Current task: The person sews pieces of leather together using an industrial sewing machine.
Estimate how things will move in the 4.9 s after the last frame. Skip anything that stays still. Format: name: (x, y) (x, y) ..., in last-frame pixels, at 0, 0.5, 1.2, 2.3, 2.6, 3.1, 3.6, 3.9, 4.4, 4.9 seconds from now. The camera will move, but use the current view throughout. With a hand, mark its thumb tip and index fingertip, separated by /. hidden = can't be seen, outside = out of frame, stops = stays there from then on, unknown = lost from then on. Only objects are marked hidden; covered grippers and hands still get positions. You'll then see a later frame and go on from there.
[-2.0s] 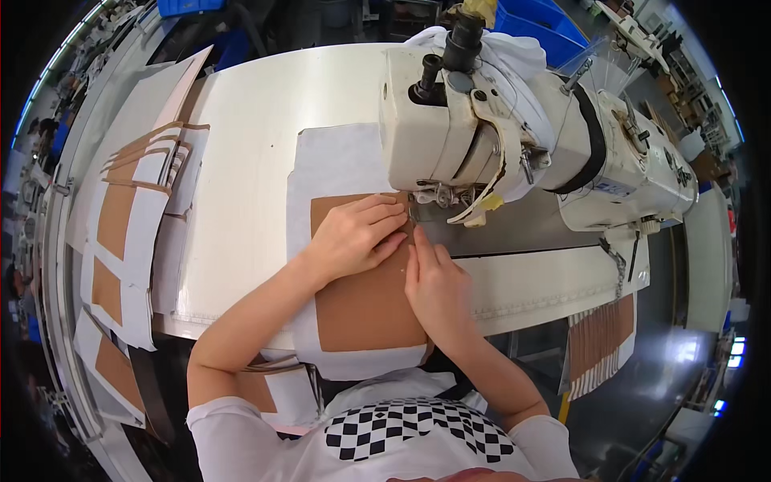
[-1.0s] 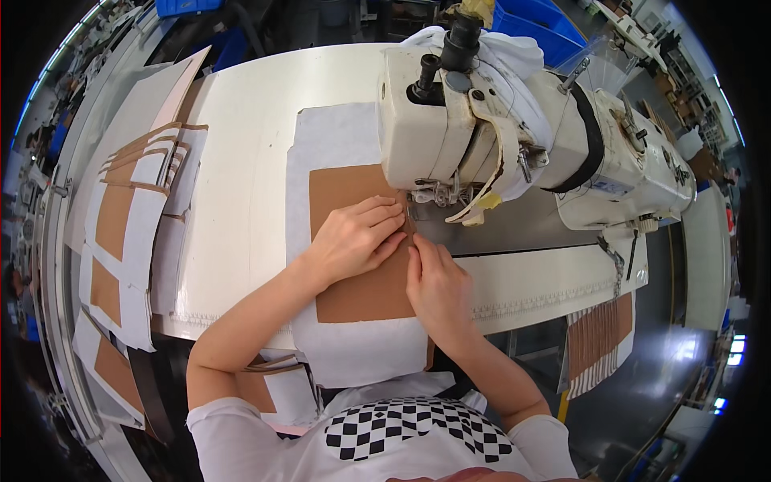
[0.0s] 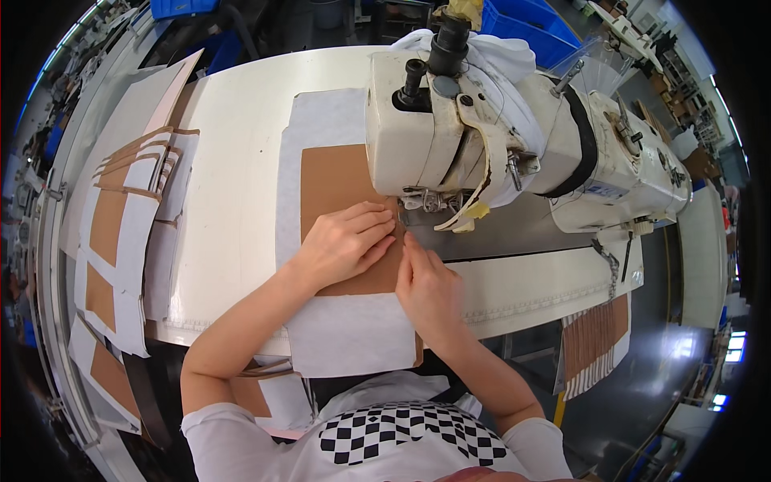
brown leather panel with white backing: (349, 217) (349, 202) (350, 188) (346, 164) (346, 159) (344, 143) (339, 122) (341, 102) (250, 166) (238, 385)
left hand: (386, 239)/(390, 227) (386, 237)/(390, 224) (385, 234)/(392, 219) (385, 234)/(392, 221) (383, 228)/(390, 215) (385, 239)/(392, 225) (386, 237)/(387, 227) (351, 158)/(349, 145) (199, 168)/(189, 179) (232, 408)/(232, 415)
right hand: (403, 254)/(409, 234) (403, 251)/(407, 231) (401, 249)/(407, 227) (406, 252)/(406, 238) (404, 249)/(404, 234) (406, 253)/(408, 231) (402, 247)/(401, 230) (417, 266)/(416, 252) (430, 279)/(425, 269) (406, 271)/(401, 259)

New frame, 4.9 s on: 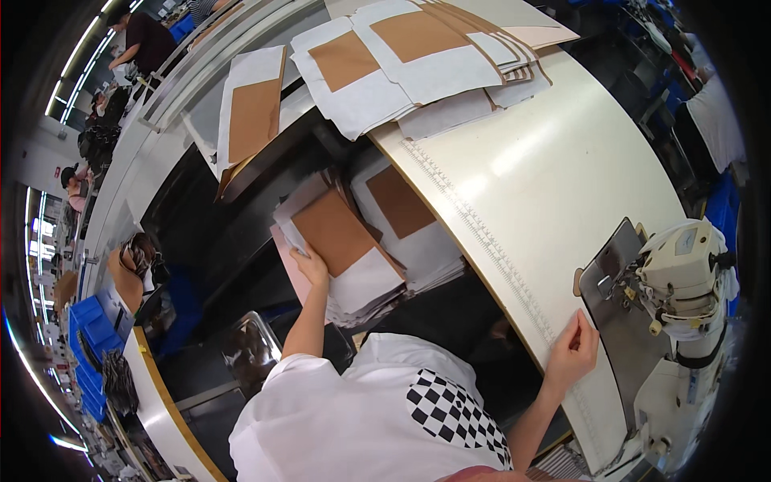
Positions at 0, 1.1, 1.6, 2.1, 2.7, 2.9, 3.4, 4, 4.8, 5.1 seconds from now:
brown leather panel with white backing: (337, 235) (358, 255) stops
brown leather panel with white backing: (418, 35) (513, 204) (505, 286) (507, 311) (497, 302) (500, 300) (499, 301) (510, 302) (519, 302) (522, 303)
left hand: (311, 242)/(300, 244) (529, 260)/(525, 261) (583, 225)/(583, 212) (585, 270)/(600, 280) (585, 266)/(604, 276) (587, 267)/(606, 276) (588, 265)/(606, 276) (593, 275)/(605, 283) stops
right hand: (578, 319)/(583, 310) (554, 290)/(561, 263) (492, 384)/(490, 377) (583, 301)/(584, 312) (580, 316)/(593, 304) (578, 319)/(592, 306) (581, 310)/(597, 301) (582, 314)/(599, 300) (589, 307)/(598, 302) (589, 309)/(602, 301)

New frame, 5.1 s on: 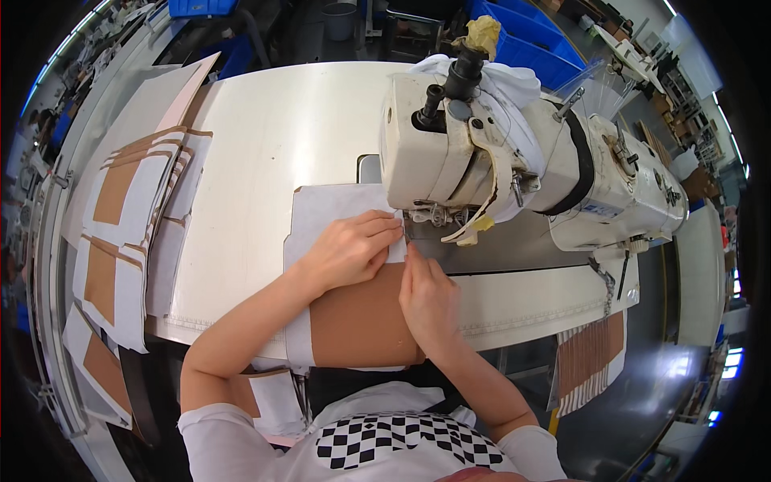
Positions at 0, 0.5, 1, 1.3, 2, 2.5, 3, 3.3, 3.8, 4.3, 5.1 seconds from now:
brown leather panel with white backing: (361, 313) (360, 306) (360, 301) (359, 299) (358, 287) (358, 274) (357, 259) (356, 247) (356, 237) (358, 222) (356, 202)

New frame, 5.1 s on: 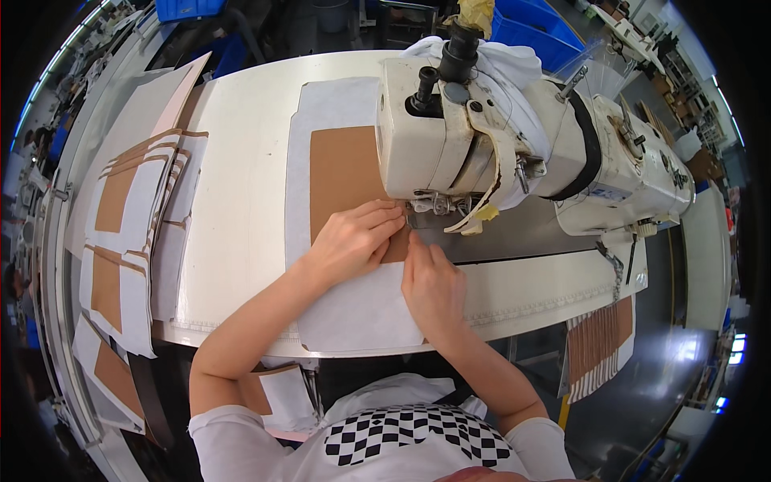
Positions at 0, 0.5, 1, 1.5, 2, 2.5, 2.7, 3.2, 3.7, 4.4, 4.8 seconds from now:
brown leather panel with white backing: (357, 194) (356, 179) (356, 172) (356, 171) (353, 164) (354, 156) (354, 152) (351, 141) (347, 119) (291, 128) (201, 420)
left hand: (382, 234)/(401, 224) (381, 230)/(400, 217) (384, 231)/(401, 219) (383, 225)/(398, 215) (383, 227)/(397, 219) (381, 231)/(398, 222) (380, 229)/(397, 219) (380, 244)/(396, 235) (374, 237)/(390, 225) (260, 117)/(245, 126) (212, 445)/(207, 438)
right hand: (409, 253)/(413, 236) (411, 254)/(413, 237) (413, 252)/(415, 240) (413, 248)/(415, 237) (411, 247)/(413, 241) (413, 254)/(414, 240) (415, 257)/(416, 236) (413, 256)/(412, 237) (412, 254)/(409, 235) (435, 285)/(429, 272) (434, 259)/(428, 248)

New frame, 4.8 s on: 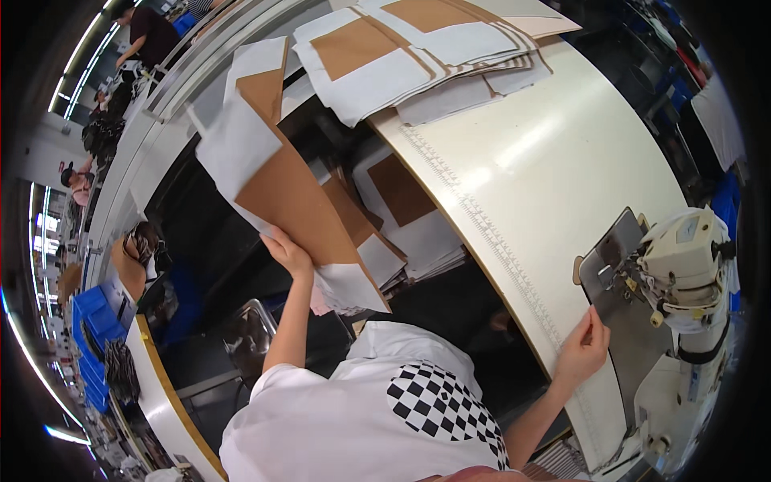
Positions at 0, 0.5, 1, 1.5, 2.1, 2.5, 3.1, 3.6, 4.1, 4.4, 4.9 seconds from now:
brown leather panel with white backing: (295, 205) (340, 224) (345, 240) stops
brown leather panel with white backing: (354, 47) (354, 47) (357, 48) (371, 35) (512, 272) (530, 297) (527, 297) (518, 302) (520, 295) (525, 293) (532, 294)
left hand: (271, 228)/(270, 219) (312, 234)/(298, 231) (430, 81)/(428, 74) outside (578, 217)/(583, 199) (597, 259)/(599, 254) (583, 252)/(604, 266) (576, 258)/(591, 273) (579, 250)/(599, 264) (583, 249)/(603, 263) (584, 277)/(599, 273)
right hand: (589, 316)/(593, 306) (591, 320)/(596, 310) (588, 327)/(593, 318) (594, 317)/(597, 308) (483, 343)/(504, 321) (581, 307)/(589, 303) (585, 293)/(586, 301) (567, 315)/(585, 302) (569, 312)/(593, 296) (575, 308)/(596, 293) (582, 293)/(595, 289)

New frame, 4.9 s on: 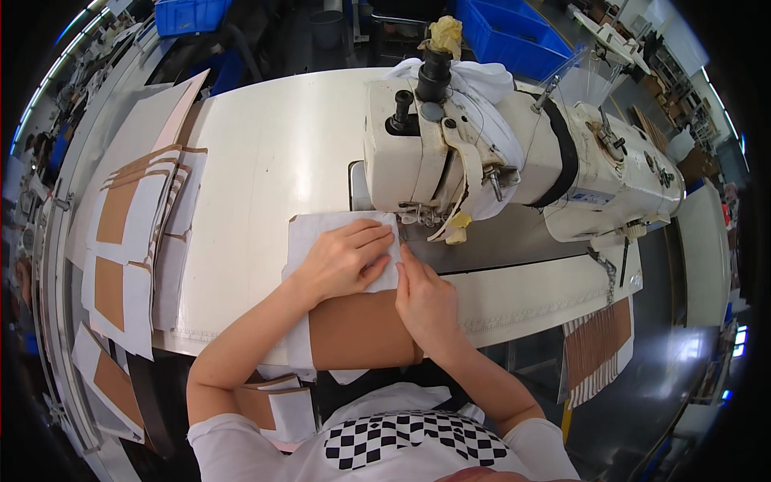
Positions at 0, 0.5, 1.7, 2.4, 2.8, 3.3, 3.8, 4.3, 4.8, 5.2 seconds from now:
brown leather panel with white backing: (360, 325) (363, 319) (362, 307) (360, 302) (355, 297) (357, 294) (357, 291) stops

